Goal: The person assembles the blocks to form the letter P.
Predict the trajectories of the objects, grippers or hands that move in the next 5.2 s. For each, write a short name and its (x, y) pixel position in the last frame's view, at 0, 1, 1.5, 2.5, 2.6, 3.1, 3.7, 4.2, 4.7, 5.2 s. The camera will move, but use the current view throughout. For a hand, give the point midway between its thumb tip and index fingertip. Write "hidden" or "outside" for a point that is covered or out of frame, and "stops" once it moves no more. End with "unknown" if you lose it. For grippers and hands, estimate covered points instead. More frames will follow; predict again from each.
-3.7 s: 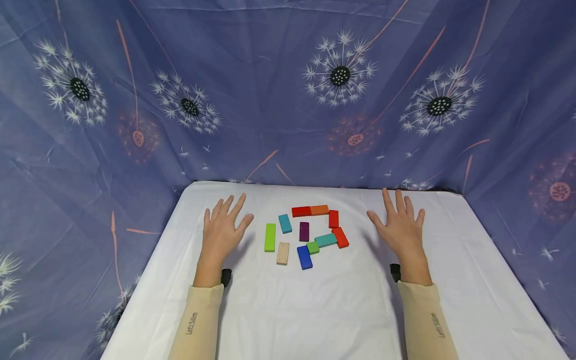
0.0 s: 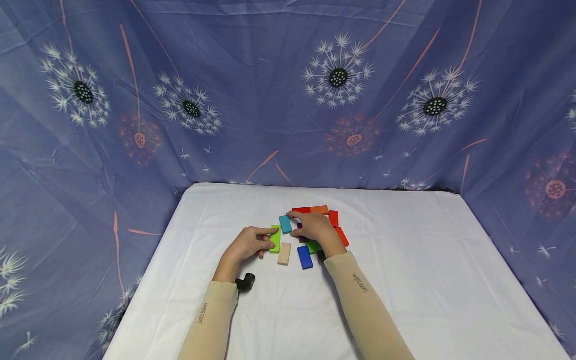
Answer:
right hand: (288, 226) (291, 221) (288, 216) (282, 218) (282, 218) (282, 220) (290, 212) (302, 219) (303, 229) (302, 234)

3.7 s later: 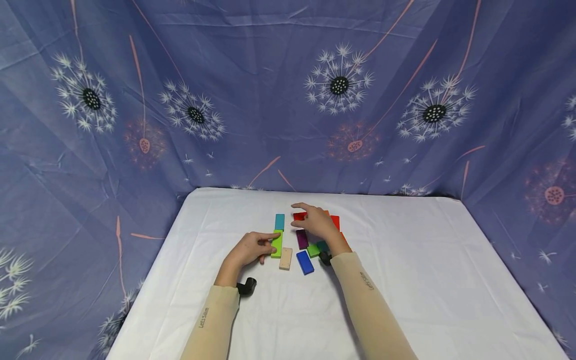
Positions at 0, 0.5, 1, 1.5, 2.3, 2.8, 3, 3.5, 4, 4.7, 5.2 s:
purple block: (301, 239) (301, 239) (301, 239) (301, 239) (302, 240) (303, 239) (303, 235) (303, 219) (299, 207) (292, 202) (286, 202)
right hand: (291, 216) (303, 223) (305, 233) (303, 238) (304, 241) (304, 239) (304, 235) (306, 220) (301, 208) (294, 202) (289, 203)

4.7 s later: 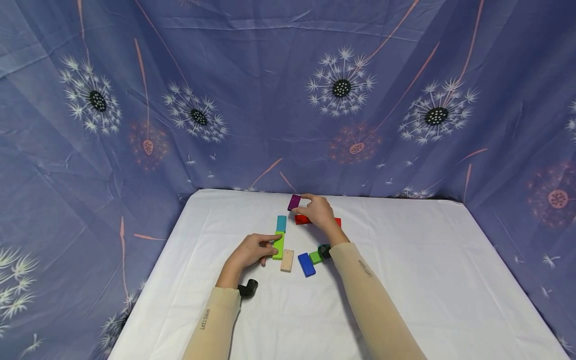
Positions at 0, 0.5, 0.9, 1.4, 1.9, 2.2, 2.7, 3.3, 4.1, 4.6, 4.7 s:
purple block: (294, 203) (288, 203) (285, 205) stops
right hand: (296, 204) (291, 204) (288, 206) (285, 208) (284, 209) (284, 210) (286, 204) (296, 206) (290, 247) (288, 258) (288, 261)

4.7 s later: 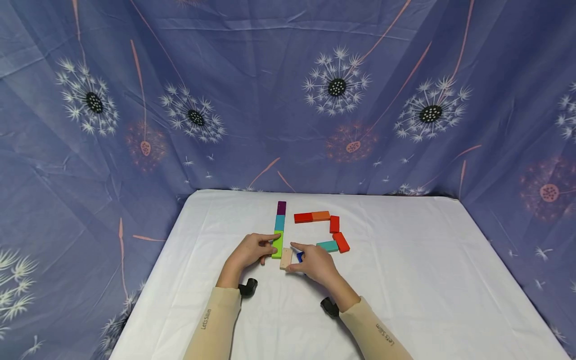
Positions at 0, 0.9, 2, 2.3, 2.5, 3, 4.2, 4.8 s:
natural wood block: (286, 259) (288, 258) (277, 269) stops
right hand: (287, 259) (290, 262) (280, 273) (280, 272) (280, 273) (280, 272) (307, 265) (307, 267)

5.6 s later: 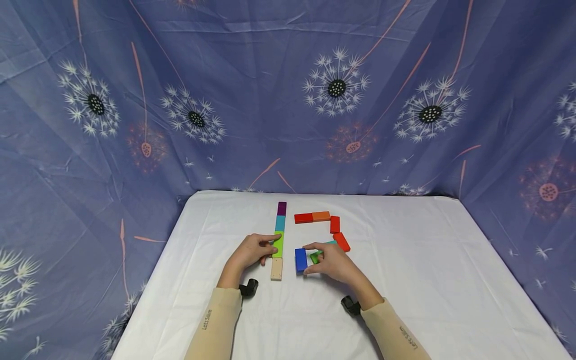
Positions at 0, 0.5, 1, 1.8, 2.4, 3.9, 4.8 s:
dark blue block: (301, 261) (289, 270) (283, 280) (278, 291) stops
right hand: (302, 263) (292, 273) (284, 284) (280, 296) (282, 300) (286, 272) (310, 227)

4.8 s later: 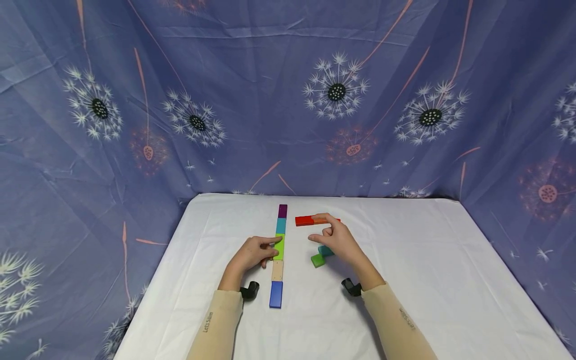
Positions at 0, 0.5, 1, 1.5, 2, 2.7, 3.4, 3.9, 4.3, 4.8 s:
red block: (304, 221) (304, 221) (304, 221) (304, 221) (304, 221) (303, 222) (303, 218) (302, 212) (299, 209) (297, 210)
right hand: (310, 229) (310, 220) (309, 217) (310, 219) (311, 221) (309, 223) (310, 220) (308, 213) stops

